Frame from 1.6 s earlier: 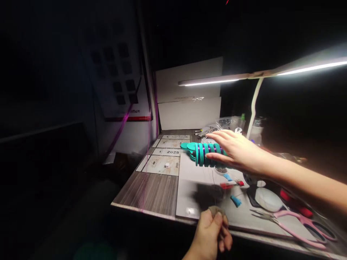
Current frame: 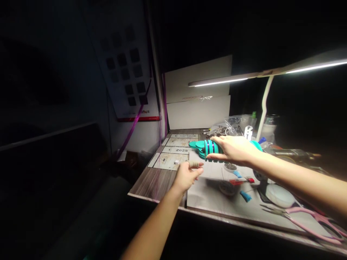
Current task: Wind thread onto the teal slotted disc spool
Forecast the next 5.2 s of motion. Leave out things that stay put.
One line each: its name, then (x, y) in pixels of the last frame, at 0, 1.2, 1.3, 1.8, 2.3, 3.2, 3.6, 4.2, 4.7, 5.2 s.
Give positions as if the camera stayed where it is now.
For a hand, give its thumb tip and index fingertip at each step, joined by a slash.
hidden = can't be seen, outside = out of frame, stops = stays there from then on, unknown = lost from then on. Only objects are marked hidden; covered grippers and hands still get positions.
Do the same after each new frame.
thin purple thread strand: (203, 165) hidden hidden hidden (214, 152) (222, 163) (225, 167) hidden hidden (227, 166)
left hand: (204, 172)/(204, 168) (212, 153)/(209, 158) (211, 146)/(209, 151) (211, 142)/(214, 145) (215, 155)/(214, 157) (206, 163)/(205, 164) (225, 166)/(227, 168) (216, 142)/(216, 147) (224, 139)/(224, 140) (229, 170)/(232, 173)
right hand: (208, 155)/(214, 144) (207, 155)/(213, 143) (207, 154)/(214, 144) (209, 151)/(218, 146) (215, 143)/(218, 145) (216, 145)/(214, 142) (216, 146)/(213, 140) (219, 147)/(220, 142) (226, 143)/(222, 140) (226, 140)/(222, 140)

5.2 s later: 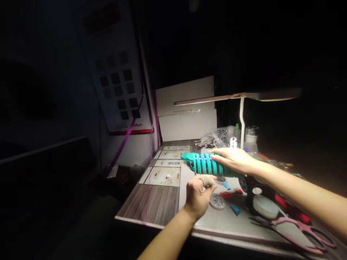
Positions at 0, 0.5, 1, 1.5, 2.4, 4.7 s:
thin purple thread strand: (214, 182) (207, 180) (201, 179) (195, 177) (202, 180) hidden
left hand: (217, 185)/(220, 189) (214, 183)/(221, 183) (190, 192)/(188, 184) (195, 179)/(194, 178) (203, 185)/(204, 184) unknown
right hand: (212, 156)/(209, 155) (213, 158)/(209, 154) (213, 157)/(210, 154) (213, 158)/(209, 155) (212, 158)/(210, 155) (320, 214)/(312, 206)

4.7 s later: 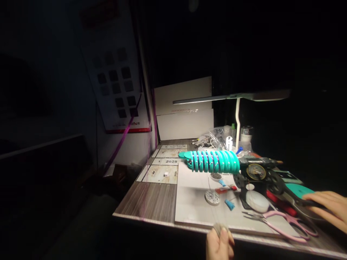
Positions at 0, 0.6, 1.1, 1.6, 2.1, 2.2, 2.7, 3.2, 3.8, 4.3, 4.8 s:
thin purple thread strand: hidden (215, 214) hidden hidden hidden (206, 142) (216, 175) (215, 180) (214, 185) hidden hidden
right hand: (305, 207)/(299, 200) (236, 158)/(231, 144) (209, 165)/(209, 151) (208, 164)/(210, 151) (208, 164)/(211, 150) (208, 164)/(212, 150) (214, 162)/(213, 153) unknown

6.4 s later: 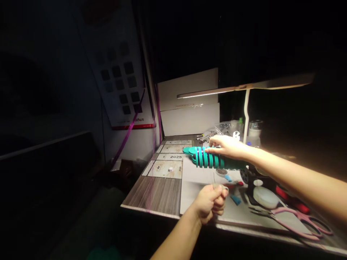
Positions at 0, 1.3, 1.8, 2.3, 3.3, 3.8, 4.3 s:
thin purple thread strand: (214, 181) (215, 183) (216, 182) (215, 181) (204, 174) (198, 145) hidden
left hand: (223, 186)/(225, 197) (224, 193)/(224, 202) (223, 190)/(224, 199) (222, 190)/(222, 197) (206, 175)/(203, 177) (201, 144)/(199, 145) (199, 157)/(200, 160)

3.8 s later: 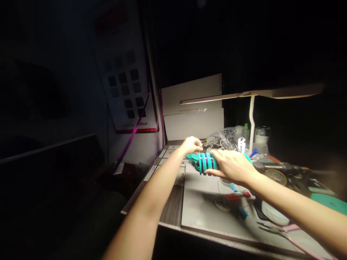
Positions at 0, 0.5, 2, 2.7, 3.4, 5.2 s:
thin purple thread strand: (202, 151) hidden (210, 146) (216, 179) (214, 178) hidden
left hand: (204, 151)/(203, 151) (203, 165)/(203, 168) (211, 146)/(209, 144) (217, 183)/(219, 187) (209, 186)/(217, 185) unknown
right hand: (207, 168)/(214, 156) (206, 169)/(215, 157) (219, 174)/(214, 153) (220, 174)/(215, 154) (219, 173)/(215, 155) (229, 171)/(217, 153)

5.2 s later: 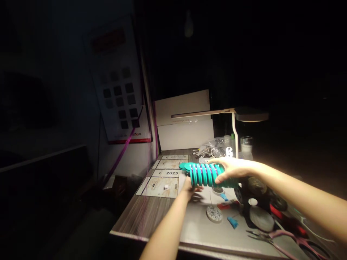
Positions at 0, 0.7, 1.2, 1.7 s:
teal slotted disc spool: (211, 175) (218, 177) (222, 179) (222, 179)

